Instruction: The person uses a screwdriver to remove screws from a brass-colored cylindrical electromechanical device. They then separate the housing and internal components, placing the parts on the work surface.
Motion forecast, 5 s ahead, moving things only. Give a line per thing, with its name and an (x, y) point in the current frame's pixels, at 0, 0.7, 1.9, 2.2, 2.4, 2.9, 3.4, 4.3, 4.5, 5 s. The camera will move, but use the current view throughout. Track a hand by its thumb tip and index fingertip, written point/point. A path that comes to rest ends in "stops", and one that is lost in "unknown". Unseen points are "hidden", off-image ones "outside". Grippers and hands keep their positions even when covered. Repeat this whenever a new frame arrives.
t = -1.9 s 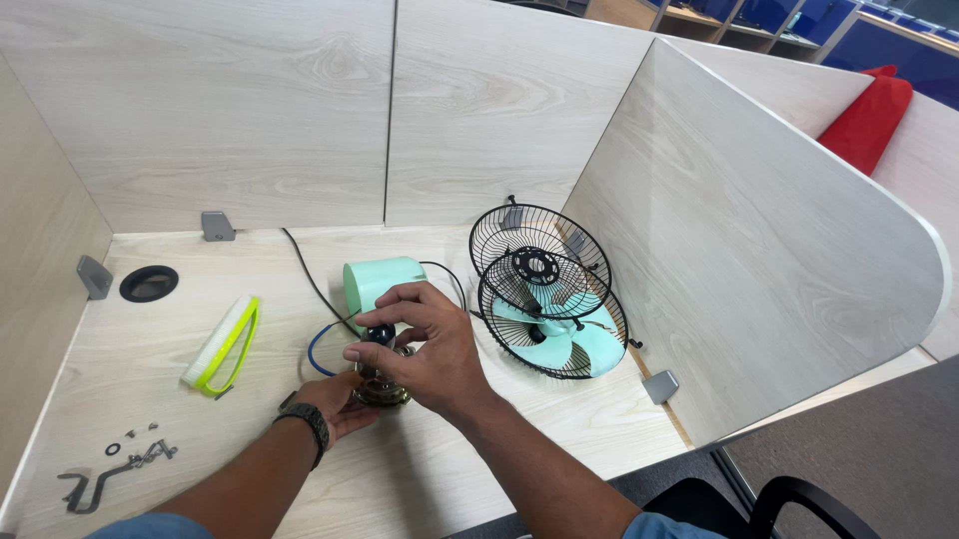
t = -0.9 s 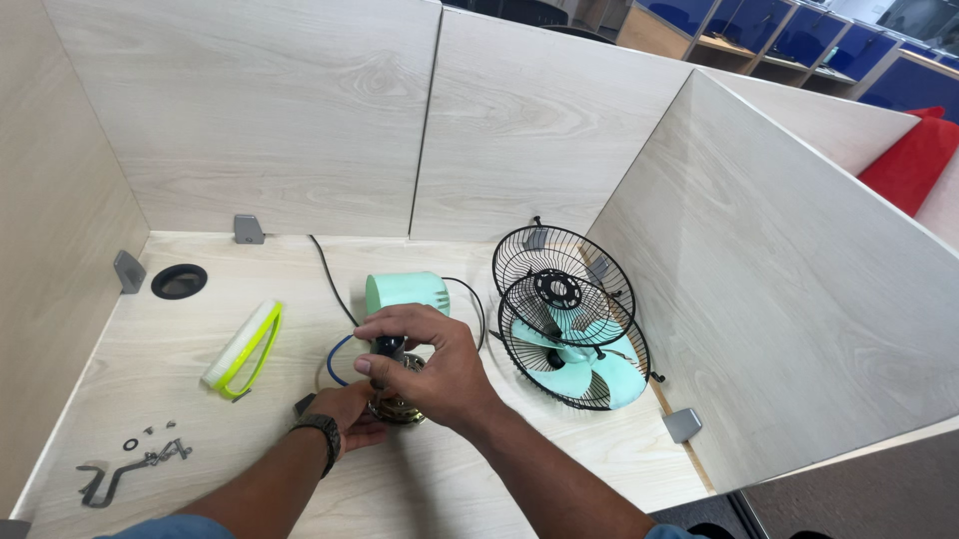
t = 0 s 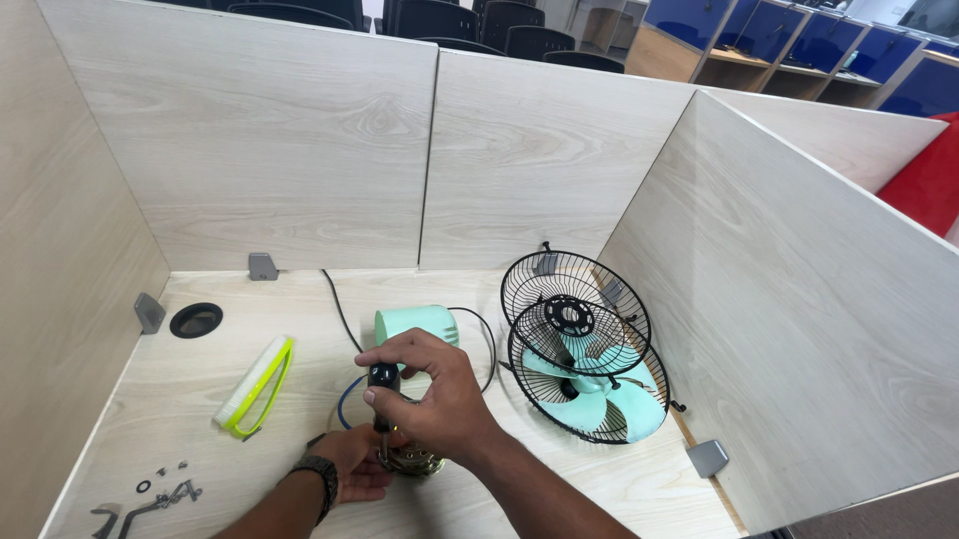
black-handled screwdriver: (384, 383) (392, 383) (385, 403) (382, 404) (382, 409) (389, 409) (394, 401) (400, 403) (402, 403) (393, 424)
right hand: (372, 398)/(361, 365) (368, 400)/(367, 358) (372, 417)/(369, 377) (363, 424)/(369, 384) (375, 418)/(366, 384) (386, 423)/(375, 397) (395, 409)/(375, 389) (389, 419)/(385, 379) (388, 413)/(384, 383) (398, 433)/(379, 393)

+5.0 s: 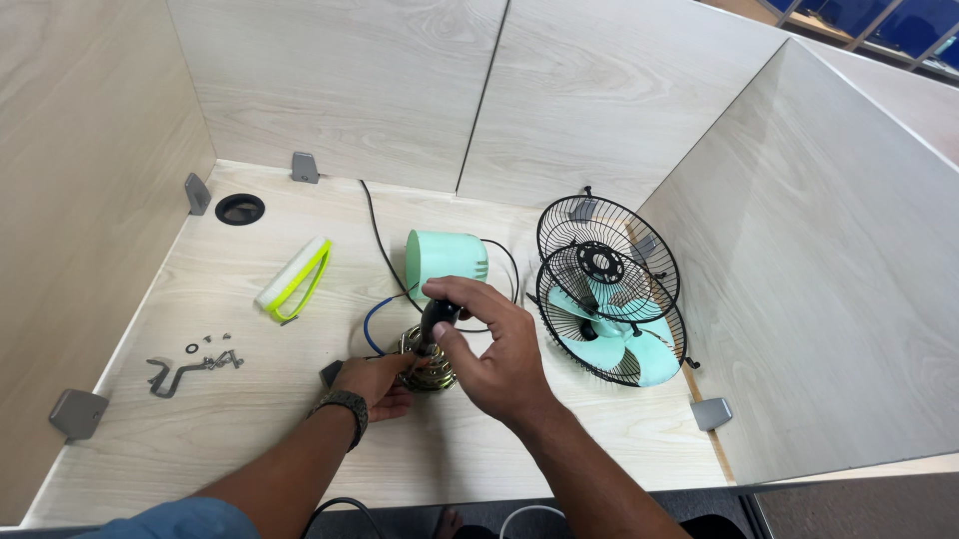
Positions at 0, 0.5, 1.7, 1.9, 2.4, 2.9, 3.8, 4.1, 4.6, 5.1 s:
black-handled screwdriver: (436, 319) (443, 345) (446, 324) (448, 322) (453, 322) (454, 317) (457, 314) (453, 314) (446, 319) (458, 314)
left hand: (418, 357)/(408, 376) (399, 373)/(397, 395) (410, 364)/(408, 383) (413, 365)/(412, 382) (419, 360)/(415, 381) (428, 360)/(419, 378) (428, 359)/(422, 379) (424, 361)/(422, 379) (418, 360)/(421, 375) (429, 356)/(428, 377)
right hand: (439, 329)/(427, 288) (440, 358)/(424, 317) (435, 338)/(425, 297) (431, 332)/(423, 301) (434, 328)/(425, 297) (451, 327)/(431, 293) (446, 324)/(437, 291) (435, 327)/(432, 295) (427, 333)/(426, 309) (441, 326)/(442, 294)

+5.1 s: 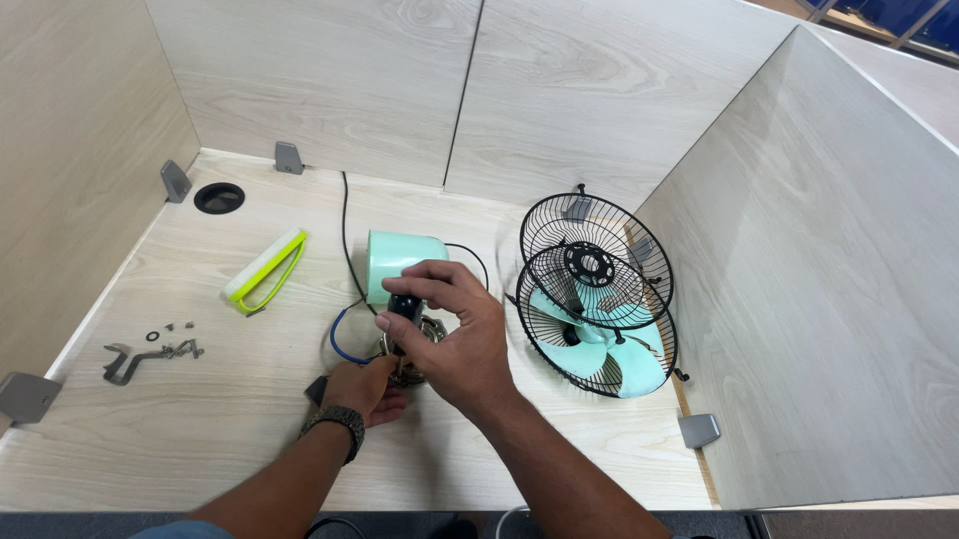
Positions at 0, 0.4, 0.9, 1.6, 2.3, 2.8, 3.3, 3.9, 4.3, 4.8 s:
right hand: (382, 324)/(386, 289) (420, 317)/(402, 284) (406, 314)/(398, 285) (401, 323)/(384, 295) (399, 313)/(390, 288) (410, 313)/(401, 275) (400, 316)/(394, 283) (407, 309)/(399, 280) (409, 317)/(398, 287) (412, 311)/(394, 276)

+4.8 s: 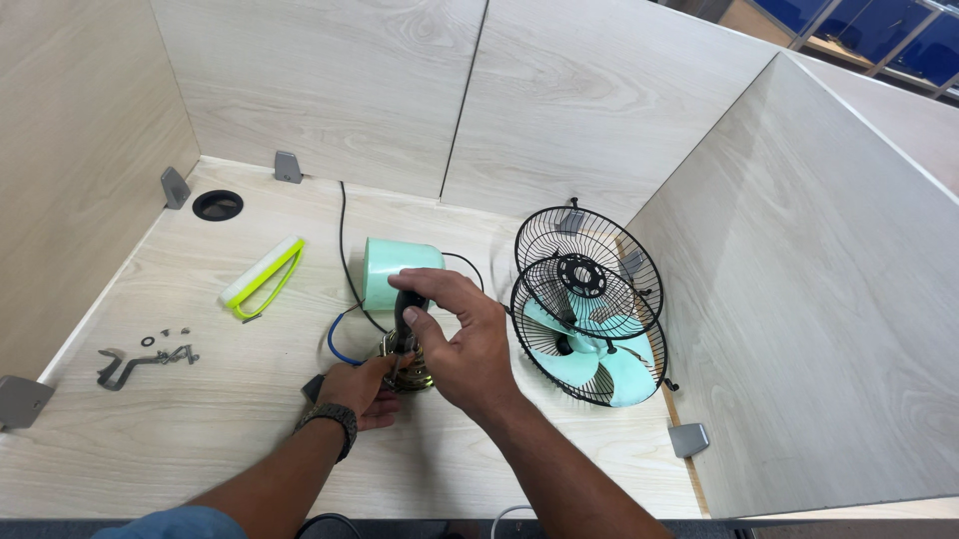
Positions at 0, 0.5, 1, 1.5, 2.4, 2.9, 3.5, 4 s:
right hand: (410, 315)/(393, 280) (402, 319)/(382, 283) (402, 317)/(385, 277) (398, 317)/(383, 284) (388, 323)/(387, 290) (397, 324)/(395, 288) (400, 321)/(394, 293) (390, 308)/(406, 309)

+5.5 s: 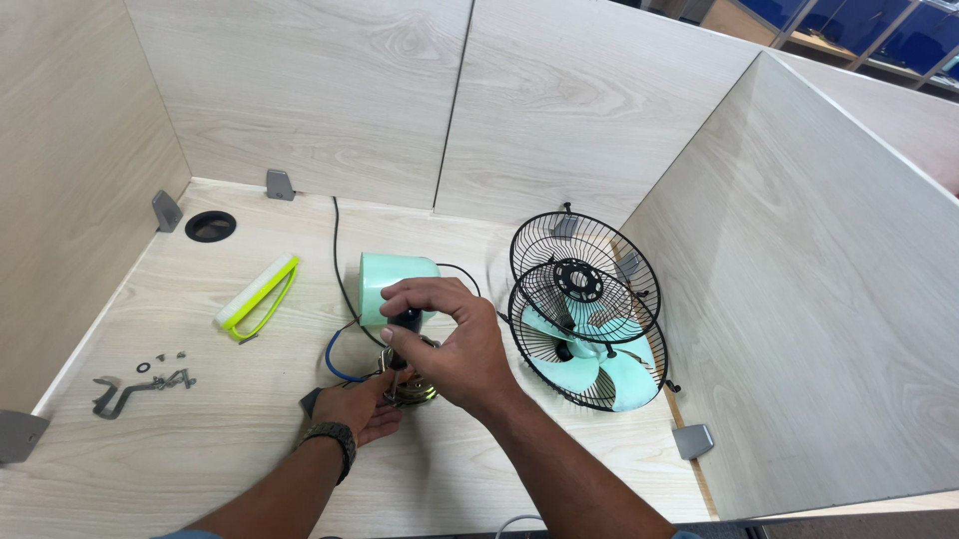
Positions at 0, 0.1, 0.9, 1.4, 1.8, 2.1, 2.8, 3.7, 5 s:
right hand: (389, 339)/(386, 318) (386, 336)/(386, 321) (395, 337)/(382, 307) (397, 341)/(390, 320) (399, 334)/(388, 305) (407, 336)/(380, 299) (393, 339)/(384, 311) (386, 327)/(370, 290) (394, 325)/(381, 287)

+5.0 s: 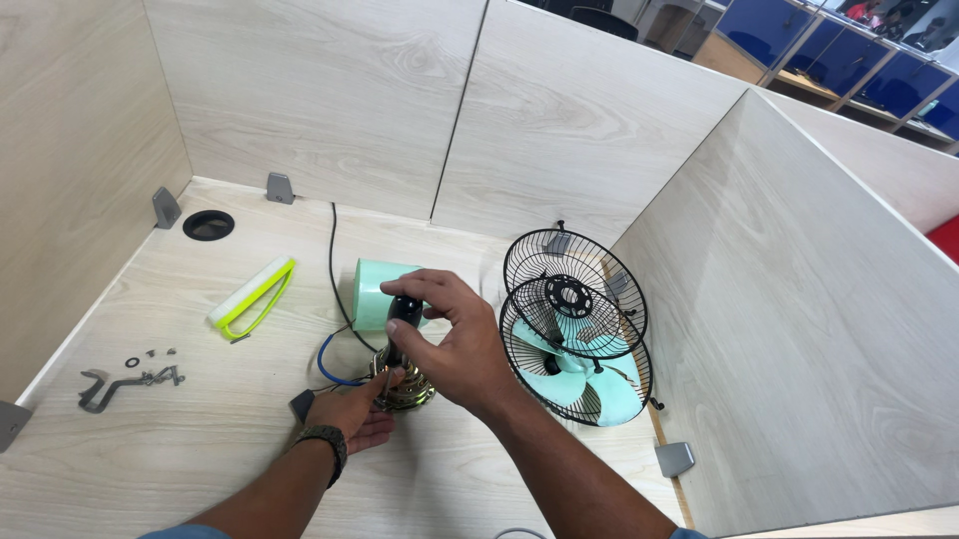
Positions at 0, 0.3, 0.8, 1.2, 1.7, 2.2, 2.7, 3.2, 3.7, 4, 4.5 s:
right hand: (398, 329)/(387, 292) (408, 320)/(391, 279) (393, 330)/(392, 293) (402, 334)/(387, 293) (392, 331)/(388, 298) (401, 319)/(384, 292) (394, 322)/(379, 287) (397, 333)/(372, 302) (380, 313)/(394, 288) (392, 314)/(376, 280) (404, 321)/(385, 293)

